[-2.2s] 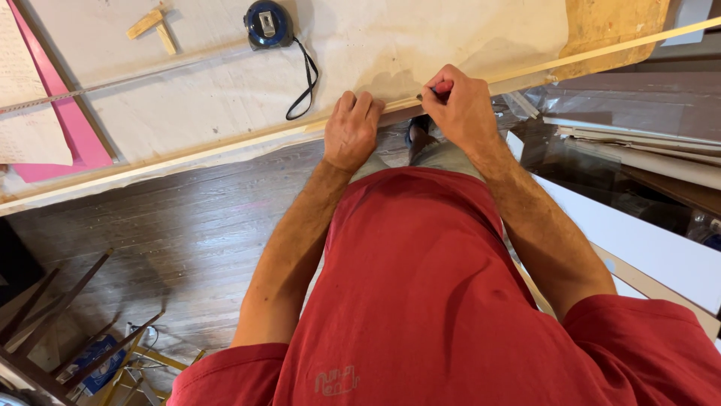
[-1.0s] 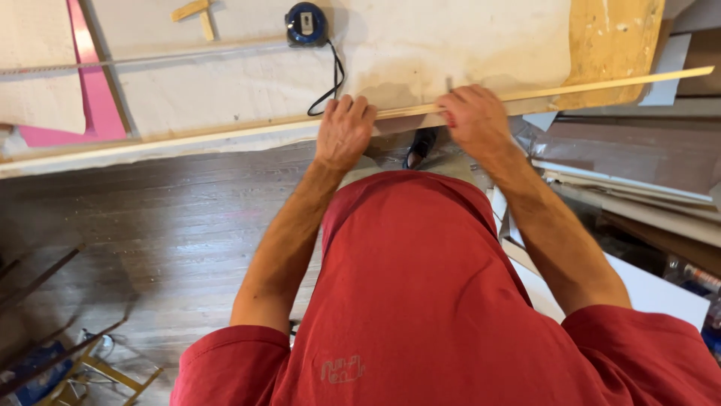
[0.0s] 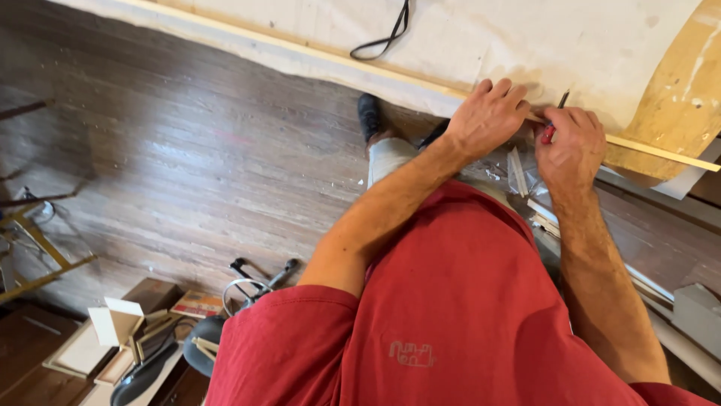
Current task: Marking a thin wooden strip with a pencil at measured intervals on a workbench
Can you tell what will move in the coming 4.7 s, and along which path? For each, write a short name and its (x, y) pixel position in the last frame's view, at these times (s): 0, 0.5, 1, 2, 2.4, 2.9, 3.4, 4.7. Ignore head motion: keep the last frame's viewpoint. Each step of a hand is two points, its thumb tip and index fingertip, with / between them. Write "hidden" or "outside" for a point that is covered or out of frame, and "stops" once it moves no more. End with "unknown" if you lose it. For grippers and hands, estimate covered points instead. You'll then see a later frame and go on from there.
long thin wooden strip: (366, 69) (351, 67) (353, 71) (359, 77) (358, 78) (354, 72) (399, 74) (443, 81)
red-handled marking pencil: (554, 121) (552, 122) (568, 76) (448, 74) (446, 76) (586, 67) (621, 129) (586, 128)
left hand: (510, 112)/(514, 111) (509, 110)/(509, 114) (511, 115)/(510, 115) (511, 136)/(524, 116) (512, 126)/(529, 105) (511, 120)/(519, 110) (520, 109)/(516, 111) (529, 103)/(522, 110)
right hand: (549, 134)/(541, 113) (547, 131)/(539, 113) (546, 68)/(542, 49) (430, 85)/(441, 80) (432, 87)/(449, 82) (565, 60)/(581, 66) (604, 126)/(611, 121) (579, 126)/(582, 128)

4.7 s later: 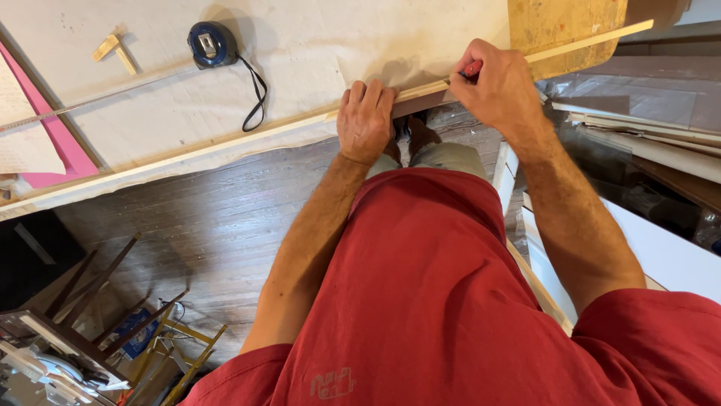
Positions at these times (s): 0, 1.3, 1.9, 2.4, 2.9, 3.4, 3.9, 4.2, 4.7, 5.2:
long thin wooden strip: (299, 123) (288, 130) (278, 133) (322, 124) (307, 129) (287, 132) stops
short wooden strip: (397, 99) (405, 95) (562, 46) (558, 45) (552, 50) (560, 51) (564, 53) (565, 51) (557, 55) (556, 55)
red-handled marking pencil: (466, 71) (597, 50) (595, 52) (672, 46) (635, 36) (631, 41) (637, 39) stops
left hand: (386, 91)/(389, 97) (392, 93)/(392, 84) (551, 56)/(555, 36) (532, 55)/(545, 45) (520, 56)/(537, 46) (540, 56)/(545, 45) (533, 57)/(545, 55) (534, 59)/(548, 51) (530, 60)/(536, 57) (529, 61)/(534, 59)
right hand: (457, 74)/(463, 73) (599, 44)/(581, 43) (598, 54)/(578, 40) (635, 44)/(661, 16) (622, 33)/(620, 25) (619, 35)/(611, 29) (625, 37)/(613, 33) stops

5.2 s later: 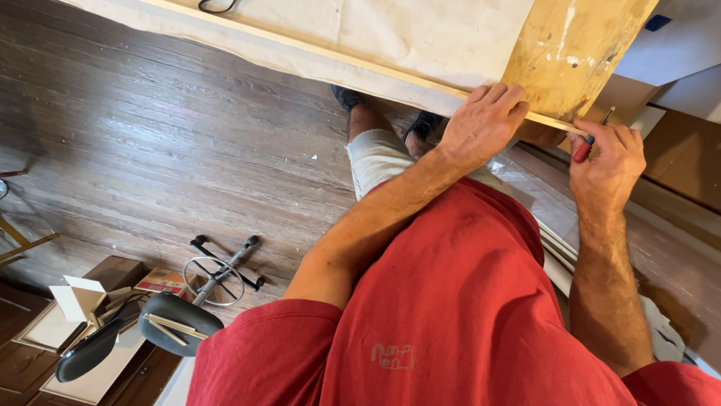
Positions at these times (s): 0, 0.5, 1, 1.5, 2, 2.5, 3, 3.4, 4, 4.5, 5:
long thin wooden strip: (254, 32) (252, 31) (259, 29) (256, 31) (253, 32) (251, 31) (251, 33) (252, 31) (254, 30) (254, 29) (265, 18)
short wooden strip: (531, 117) (535, 117) (538, 117) (540, 118) (557, 125) (531, 116) (528, 114) (525, 112) hidden hidden (534, 111)
red-handled marking pencil: (590, 140) (594, 139) (596, 139) (632, 109) (477, 43) (464, 49) (503, 49) (478, 59) (472, 65) (461, 62) (601, 96)
left hand: (510, 109)/(515, 109) (514, 109)/(521, 107) (519, 114)/(524, 110) (526, 113)/(529, 103) (513, 129)/(521, 116) (527, 113)/(515, 103) (510, 120)/(511, 119) (511, 124)/(527, 103) (512, 125)/(525, 108) (506, 123)/(517, 115) (526, 109)/(529, 102)
right hand: (584, 132)/(578, 127) (587, 132)/(582, 124) (588, 136)/(585, 124) (603, 104)/(616, 82) (450, 103)/(466, 72) (453, 91)/(458, 72) (488, 45)/(475, 51) (464, 66)/(475, 64) (459, 71)/(467, 73) (450, 78)/(465, 75) (604, 96)/(589, 92)

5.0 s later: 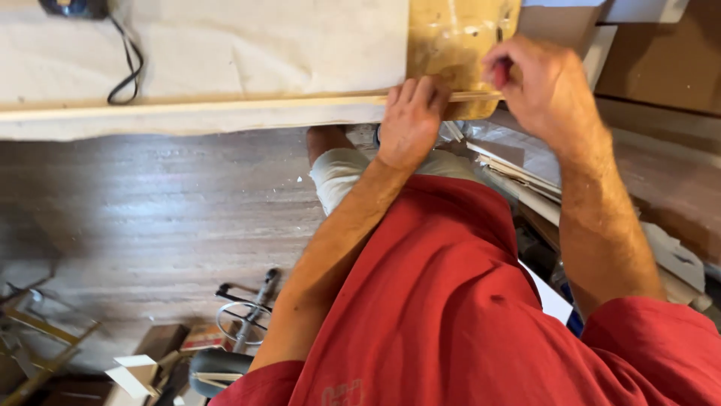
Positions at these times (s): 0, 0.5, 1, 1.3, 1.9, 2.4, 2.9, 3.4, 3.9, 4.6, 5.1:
long thin wooden strip: (163, 107) (245, 105) (264, 98) (268, 99) (265, 98) (259, 100) (261, 98) (258, 98) (255, 96) (207, 103) (205, 106)
red-handled marking pencil: (500, 70) (585, 89) (558, 94) (523, 93) (517, 93) (517, 95) (570, 97) (555, 94) (532, 79) (510, 94) (509, 92)
right hand: (503, 69)/(487, 70) (582, 84)/(569, 74) (549, 85)/(551, 76) (525, 101)/(515, 82) (513, 95)/(509, 87) (507, 95)/(509, 85) (563, 91)/(556, 90) (547, 88)/(544, 94) (541, 82)/(540, 87) (507, 88)/(502, 94) (514, 90)/(502, 94)

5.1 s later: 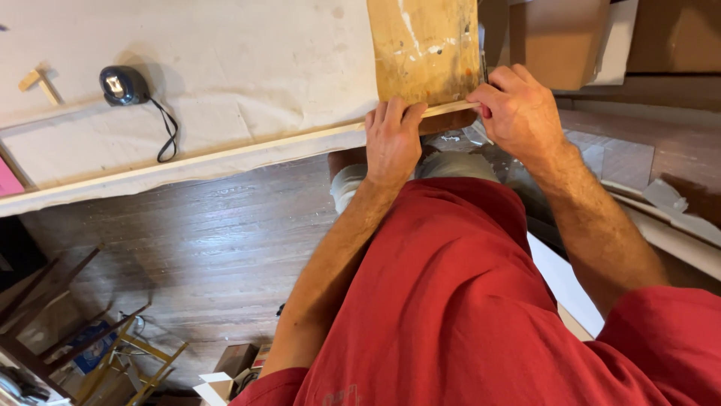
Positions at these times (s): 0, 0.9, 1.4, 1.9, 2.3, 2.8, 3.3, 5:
long thin wooden strip: (212, 157) (250, 140) (259, 125) (257, 125) (248, 129) (233, 150) (192, 169) (47, 217)
short wooden strip: (430, 112) (483, 97) (485, 90) (482, 88) (477, 89) (437, 107) (334, 35) hidden
red-handled marking pencil: (484, 99) (510, 94) (543, 100) (517, 98) (511, 91) (513, 98) (517, 95) (183, 33)
left hand: (411, 115)/(423, 106) (471, 97)/(472, 102) (469, 96)/(469, 102) (465, 93)/(468, 101) (458, 96)/(467, 101) (466, 103)/(466, 105) (368, 82)/(364, 61) unknown
right hand: (489, 96)/(478, 102) (490, 119)/(492, 80) (538, 88)/(523, 90) (508, 90)/(517, 98) (501, 84)/(515, 92) (500, 107)/(499, 83) (502, 101)/(498, 91) (54, 78)/(38, 66)

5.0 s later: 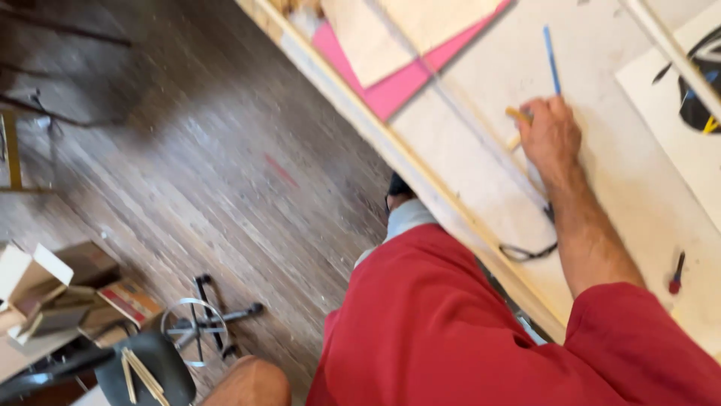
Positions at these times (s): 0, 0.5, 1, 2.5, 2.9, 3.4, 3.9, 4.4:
long thin wooden strip: (462, 214) (462, 214) (462, 214) (402, 183) (164, 166) (5, 187) outside outside
small yellowish wood offcut: (518, 115) (471, 131) (452, 180) (257, 122) (169, 196) (83, 269) outside outside
right hand: (520, 122)/(525, 108) (467, 136)/(471, 121) (442, 180)/(452, 179) (410, 186)/(415, 172) (229, 164)/(238, 145) (80, 177)/(99, 170) outside outside

